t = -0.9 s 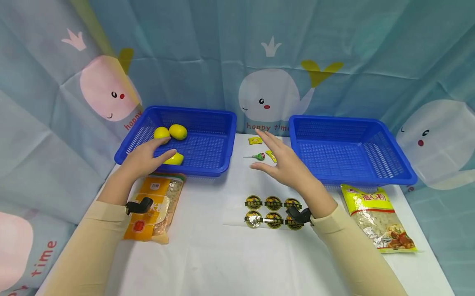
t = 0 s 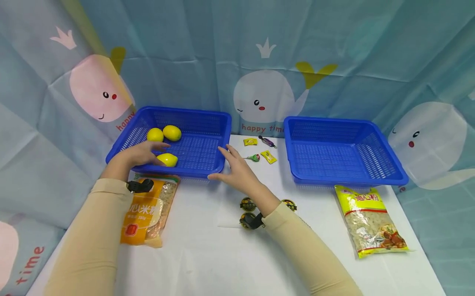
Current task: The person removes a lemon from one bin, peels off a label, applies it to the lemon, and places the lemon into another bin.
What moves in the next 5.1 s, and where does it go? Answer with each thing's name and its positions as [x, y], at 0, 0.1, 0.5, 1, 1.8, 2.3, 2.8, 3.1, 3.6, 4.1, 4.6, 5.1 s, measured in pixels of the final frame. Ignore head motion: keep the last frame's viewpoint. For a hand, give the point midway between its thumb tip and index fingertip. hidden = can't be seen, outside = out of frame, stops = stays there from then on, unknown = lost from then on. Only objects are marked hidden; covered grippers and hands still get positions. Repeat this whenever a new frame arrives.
yellow lemon: [167, 160] [167, 160] [164, 152] [175, 145] [234, 169] [256, 175] stops
left hand: [162, 156] [161, 157] [160, 152] [170, 141] [230, 170] [248, 176] stops

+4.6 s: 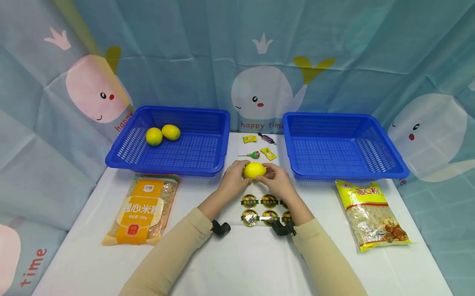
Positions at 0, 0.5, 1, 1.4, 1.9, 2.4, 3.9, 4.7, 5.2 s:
yellow lemon: [255, 170] [254, 171] [253, 171] [253, 171] [253, 171] [253, 171] [255, 181] stops
round black and gold sticker: [249, 201] [249, 201] [249, 201] [249, 201] [247, 197] [249, 192] [243, 189] [246, 187] [249, 188]
left hand: [246, 171] [245, 172] [239, 178] [237, 192] [241, 194] [240, 194] [240, 189] stops
right hand: [255, 171] [256, 171] [259, 192] [259, 201] [254, 196] [254, 195] [250, 175] [249, 181] [251, 181]

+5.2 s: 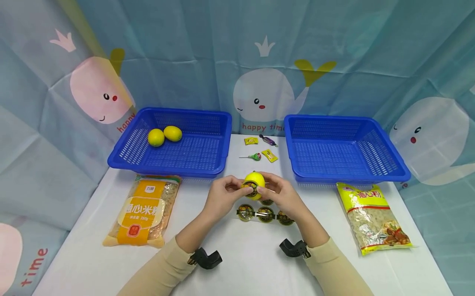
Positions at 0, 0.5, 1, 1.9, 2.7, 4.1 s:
yellow lemon: [255, 185] [256, 184] [260, 186] [261, 185] [279, 173] [362, 167]
round black and gold sticker: [250, 190] [255, 190] [259, 191] [263, 191] [279, 177] [355, 157]
left hand: [242, 190] [244, 190] [243, 189] [255, 186] [273, 171] [268, 153]
right hand: [252, 182] [253, 181] [260, 181] [332, 158] [402, 169] [404, 155]

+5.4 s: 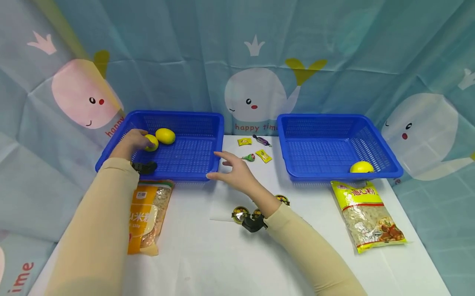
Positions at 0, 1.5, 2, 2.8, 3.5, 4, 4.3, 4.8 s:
yellow lemon: [150, 143] [211, 163] [248, 170] stops
left hand: [143, 137] [207, 152] [241, 168] [241, 170] [240, 171] [241, 172] [239, 172] [234, 189]
right hand: [205, 164] [219, 168] [248, 170] [250, 172] [251, 172] [251, 173] [253, 174] [256, 199]

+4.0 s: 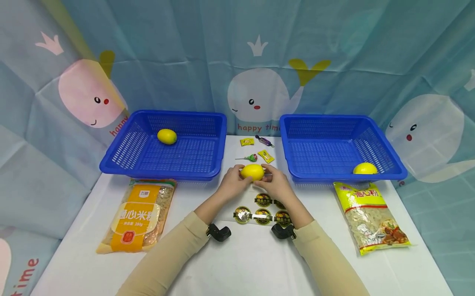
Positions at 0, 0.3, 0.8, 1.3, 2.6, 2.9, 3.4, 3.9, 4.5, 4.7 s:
yellow lemon: [252, 173] [252, 173] [252, 173] [252, 173] [252, 173] [252, 173] [252, 174] [252, 179] [251, 185] [251, 185]
round black and gold sticker: [242, 215] [242, 215] [242, 215] [244, 214] [244, 202] [243, 197] [242, 190] stops
left hand: [243, 172] [242, 172] [236, 189] [239, 208] [235, 201] [235, 197] [234, 188] [234, 186] [237, 186] [238, 186]
right hand: [254, 173] [255, 174] [258, 199] [256, 199] [257, 197] [258, 187] [249, 170] [247, 172] [246, 178] [246, 181]

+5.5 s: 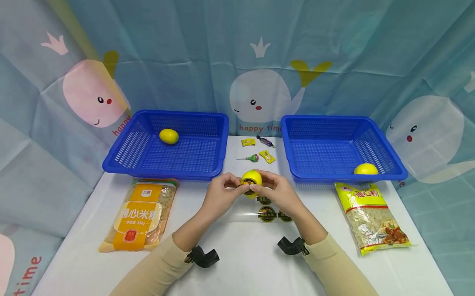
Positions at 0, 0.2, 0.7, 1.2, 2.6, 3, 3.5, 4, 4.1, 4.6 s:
yellow lemon: [252, 183] [253, 185] [254, 186] [256, 187] [266, 180] [287, 170] [306, 162] [345, 148] stops
round black and gold sticker: [249, 187] [252, 188] [255, 188] [256, 188] [267, 180] [289, 169] [313, 157] [326, 153] [329, 152] [343, 148]
left hand: [240, 188] [241, 189] [240, 188] [250, 186] [262, 177] [281, 167] [292, 160] [291, 170] [288, 169] [262, 163]
right hand: [247, 180] [249, 181] [252, 181] [256, 182] [395, 163] [394, 164] [395, 164] [395, 164] [395, 163] [381, 149]

